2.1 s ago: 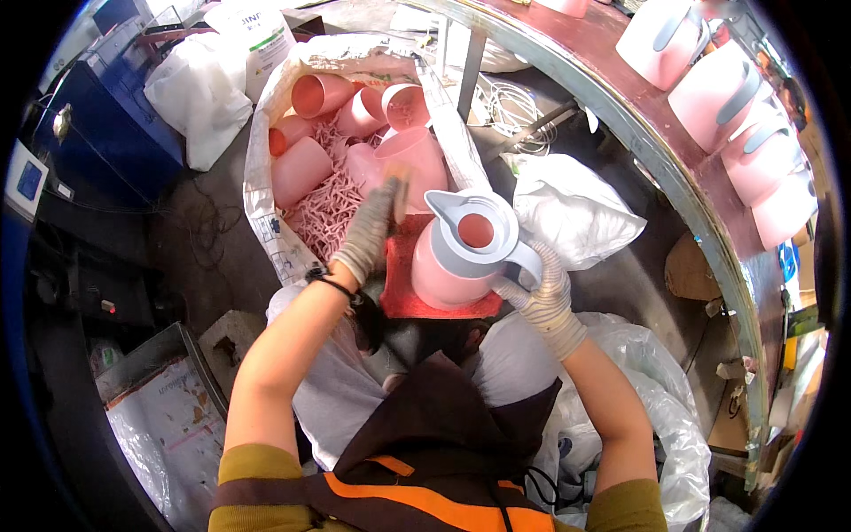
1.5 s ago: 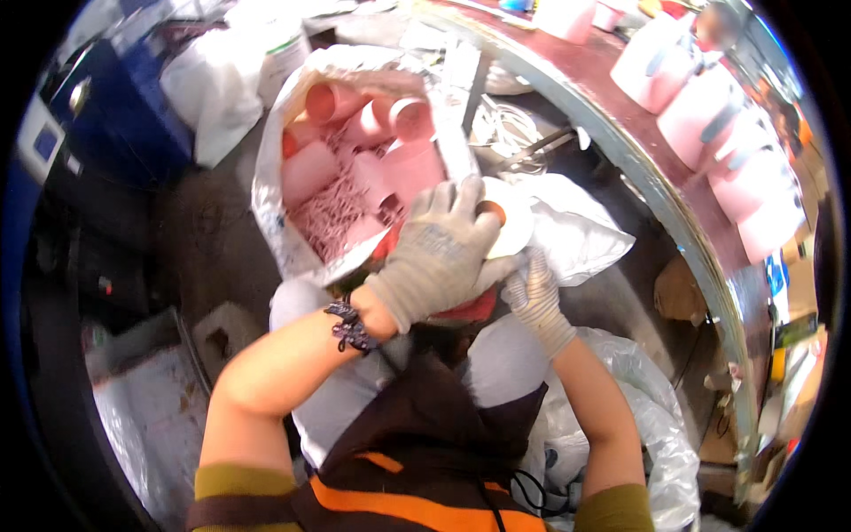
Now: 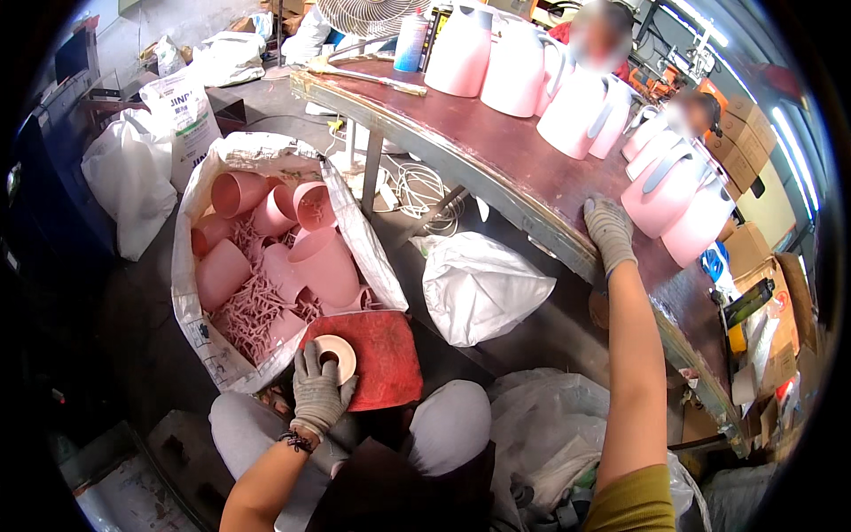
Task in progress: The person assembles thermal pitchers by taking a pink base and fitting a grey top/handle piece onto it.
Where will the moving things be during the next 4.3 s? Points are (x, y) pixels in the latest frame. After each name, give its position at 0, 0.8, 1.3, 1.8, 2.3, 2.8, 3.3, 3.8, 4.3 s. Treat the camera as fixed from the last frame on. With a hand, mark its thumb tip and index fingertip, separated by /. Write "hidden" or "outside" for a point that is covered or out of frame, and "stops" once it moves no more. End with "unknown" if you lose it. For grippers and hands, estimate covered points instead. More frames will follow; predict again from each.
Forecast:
pink pitcher base: hidden outside (138, 497) (308, 407) (329, 519) outside (331, 511) (394, 531) (418, 510)
pink plastic sprue: hidden hidden hidden (238, 300) (347, 498) (342, 523) (381, 496) hidden hidden
left hand: (352, 382)/(330, 363) (168, 486)/(147, 480) (118, 499)/(111, 488) (181, 425)/(185, 396) (339, 510)/(319, 500) outside/(308, 530) (290, 501)/(295, 490) (371, 504)/(366, 497) (404, 460)/(402, 469)

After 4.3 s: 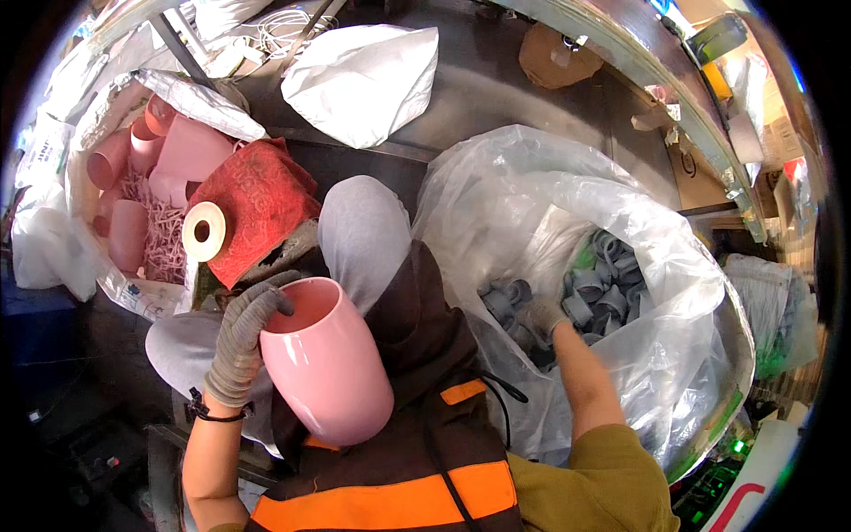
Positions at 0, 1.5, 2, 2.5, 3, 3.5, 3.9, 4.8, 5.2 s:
wooden ring block: (203, 231) (203, 231) (203, 231) (203, 231) (203, 230) (224, 275) (281, 367) (211, 258) (205, 210)
pink pitcher base: (326, 362) (314, 372) (320, 381) (317, 396) (330, 385) (333, 377) (334, 384) (318, 295) (303, 333)
grey pitcher top with handle: hidden (301, 266) (313, 277) (304, 302) (304, 298) (321, 288) (323, 296) (344, 200) (329, 252)
left hand: (272, 300)/(285, 312) (238, 292)/(286, 266) (259, 310)/(299, 273) (271, 338)/(299, 286) (227, 265)/(217, 238) (224, 298)/(239, 294) (265, 372)/(302, 353) (227, 270)/(232, 259) (242, 226)/(216, 202)
right hand: (530, 319)/(529, 314) (342, 241)/(341, 233) (348, 262)/(346, 248) (348, 287)/(347, 268) (338, 309)/(337, 272) (367, 331)/(353, 265) (378, 347)/(363, 266) (383, 246)/(377, 176) (370, 292)/(366, 230)

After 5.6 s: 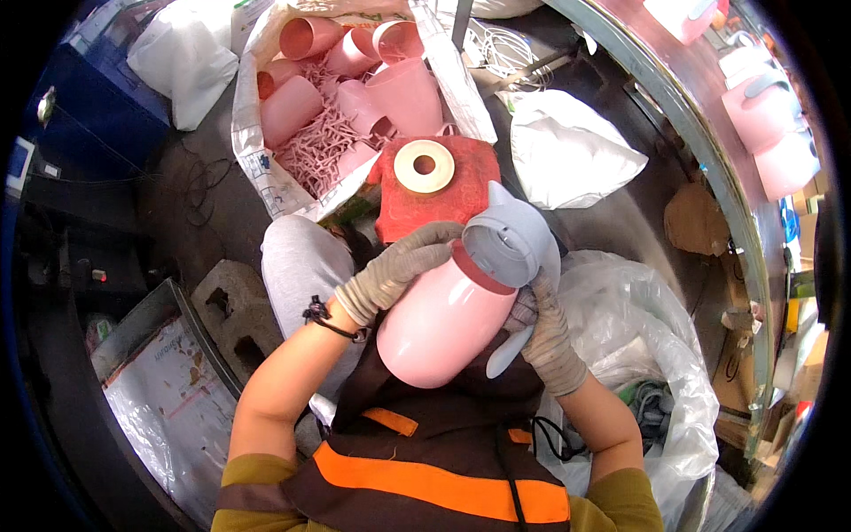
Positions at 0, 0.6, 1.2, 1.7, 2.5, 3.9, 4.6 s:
wooden ring block: (424, 165) (424, 165) (424, 165) (424, 165) (424, 165) (390, 348) (392, 225)
pink pitcher base: (443, 319) (449, 365) (454, 364) (453, 366) (453, 380) (463, 386) (476, 309)
grey pitcher top with handle: (509, 243) (515, 245) (480, 265) (480, 273) (475, 296) (508, 311) (527, 218)
left hand: (450, 246)/(467, 237) (450, 298)/(463, 295) (448, 294)/(479, 265) (438, 287)/(474, 266) (456, 308)/(473, 279) (383, 341)/(399, 343) (401, 217)/(428, 217)
right hand: (542, 274)/(527, 280) (560, 270)/(556, 283) (533, 263)/(518, 268) (526, 271)/(516, 272) (513, 304)/(512, 292) (532, 357)/(538, 305) (548, 308)/(581, 214)

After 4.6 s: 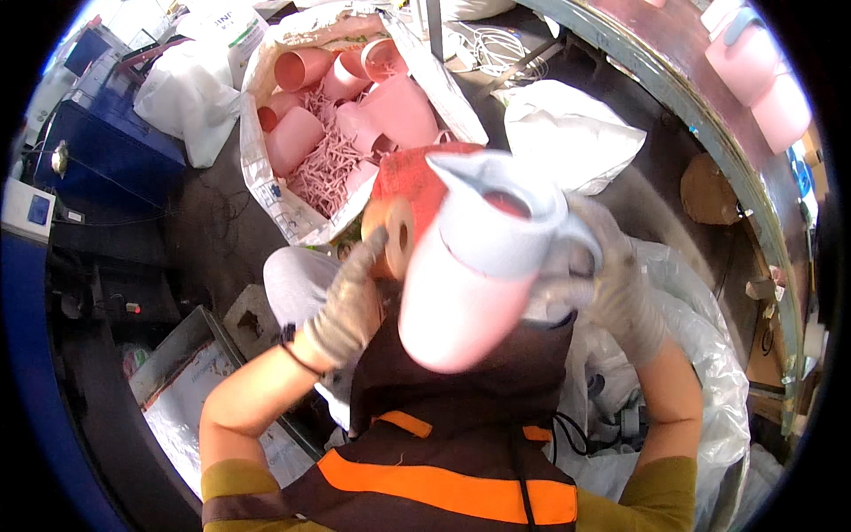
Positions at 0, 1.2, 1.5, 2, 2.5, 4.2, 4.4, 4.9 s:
wooden ring block: (390, 237) (431, 109) (388, 70) (422, 184) stops
pink pitcher base: (460, 306) (438, 207) (458, 204) (691, 12) hidden hidden hidden hidden
grey pitcher top with handle: (500, 213) (464, 145) (456, 130) hidden hidden hidden hidden hidden
pink pitcher base: hidden (143, 399) (143, 399) hidden hidden (257, 369) (263, 385) (231, 379)
pink plastic sprue: hidden hidden hidden hidden hidden hidden (319, 396) (339, 330)
left hand: (384, 228)/(418, 225) (462, 157)/(435, 106) (403, 104)/(389, 90) (414, 199)/(392, 166) (256, 385)/(248, 391) (284, 340)/(276, 317) (276, 326)/(276, 317) (284, 311)/(286, 290)
right hand: (533, 298)/(556, 201) (476, 177)/(475, 145) (503, 161)/(507, 124) unknown

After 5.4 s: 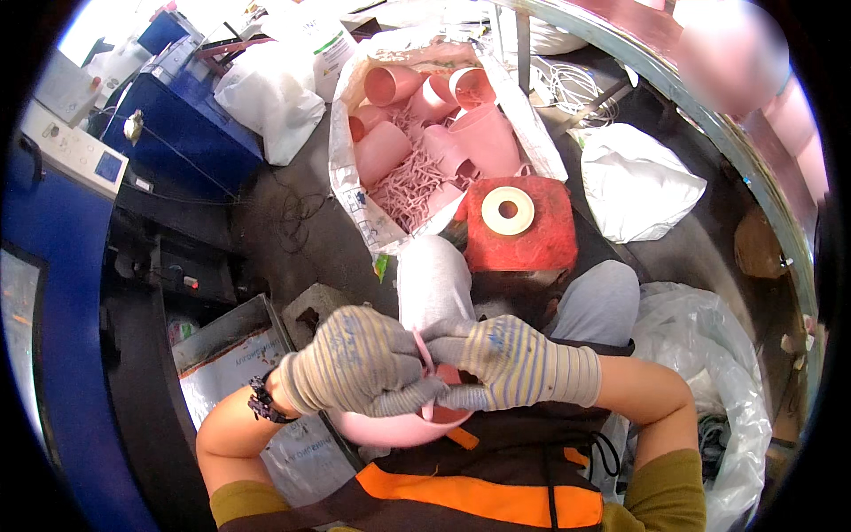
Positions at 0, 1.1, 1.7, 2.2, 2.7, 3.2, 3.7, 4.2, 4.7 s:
pink pitcher base: (399, 415) (565, 374) (578, 380) (568, 379) (546, 376) (538, 378) (535, 379) (532, 381) (529, 393)
grey pitcher top with handle: hidden hidden hidden (714, 352) (572, 298) (578, 307) (579, 306) (568, 323) (562, 328)
grey pitcher top with handle: hidden hidden hidden (657, 368) (611, 298) hidden hidden hidden hidden
left hand: (421, 398)/(412, 383) (530, 271)/(521, 301) (540, 314)/(548, 315) (550, 323)/(567, 308) (561, 317)/(576, 292) (528, 271)/(574, 291) unknown
right hand: (434, 406)/(417, 357) (639, 438)/(637, 435) (622, 446)/(628, 443) (706, 340)/(706, 343) (610, 331)/(629, 299) (629, 310)/(618, 292) (619, 306)/(606, 303) (605, 323)/(593, 308) (598, 333)/(588, 309)

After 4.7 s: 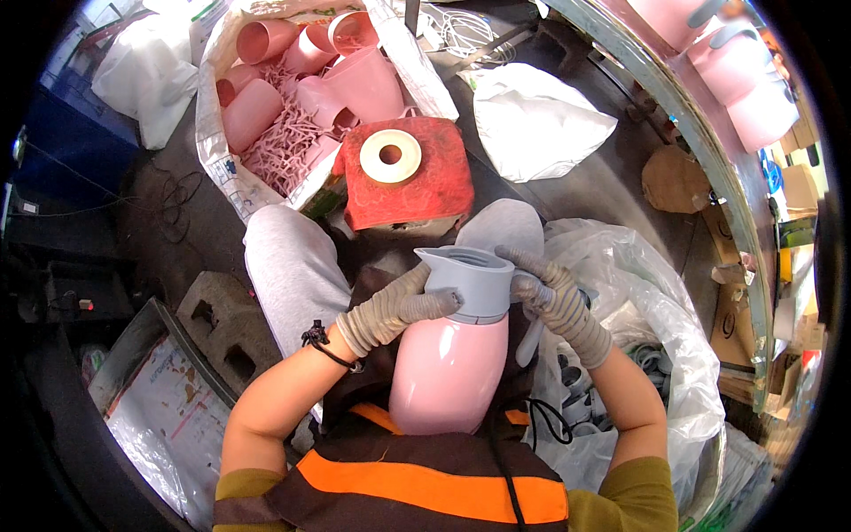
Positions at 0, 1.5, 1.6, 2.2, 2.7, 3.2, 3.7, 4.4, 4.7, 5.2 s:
wooden ring block: (390, 156) (392, 154) (392, 156) (387, 327) (386, 250) (369, 100) (317, 50) (376, 15) (344, 40) (362, 52)
pink pitcher base: (448, 372) (445, 362) (444, 365) (453, 366) (460, 325) (404, 154) (399, 159) (407, 165) stops
grey pitcher top with handle: (472, 282) (473, 282) (469, 283) (498, 285) (541, 248) (428, 102) (411, 102) stops
left hand: (459, 301)/(473, 262) (406, 187)/(401, 167) (397, 187)/(388, 151) (383, 334)/(389, 327) (390, 264)/(406, 256) (376, 107)/(370, 104) (322, 58)/(324, 65) (378, 33)/(369, 22) (341, 50)/(351, 57) (356, 64)/(366, 69)
right hand: (515, 284)/(498, 256) (503, 327)/(500, 263) (501, 330)/(497, 259) (525, 342)/(525, 265) (551, 327)/(582, 222) (453, 160)/(461, 81) (444, 147)/(450, 76) (439, 127)/(456, 99) (438, 128)/(458, 106) (439, 131)/(464, 107)

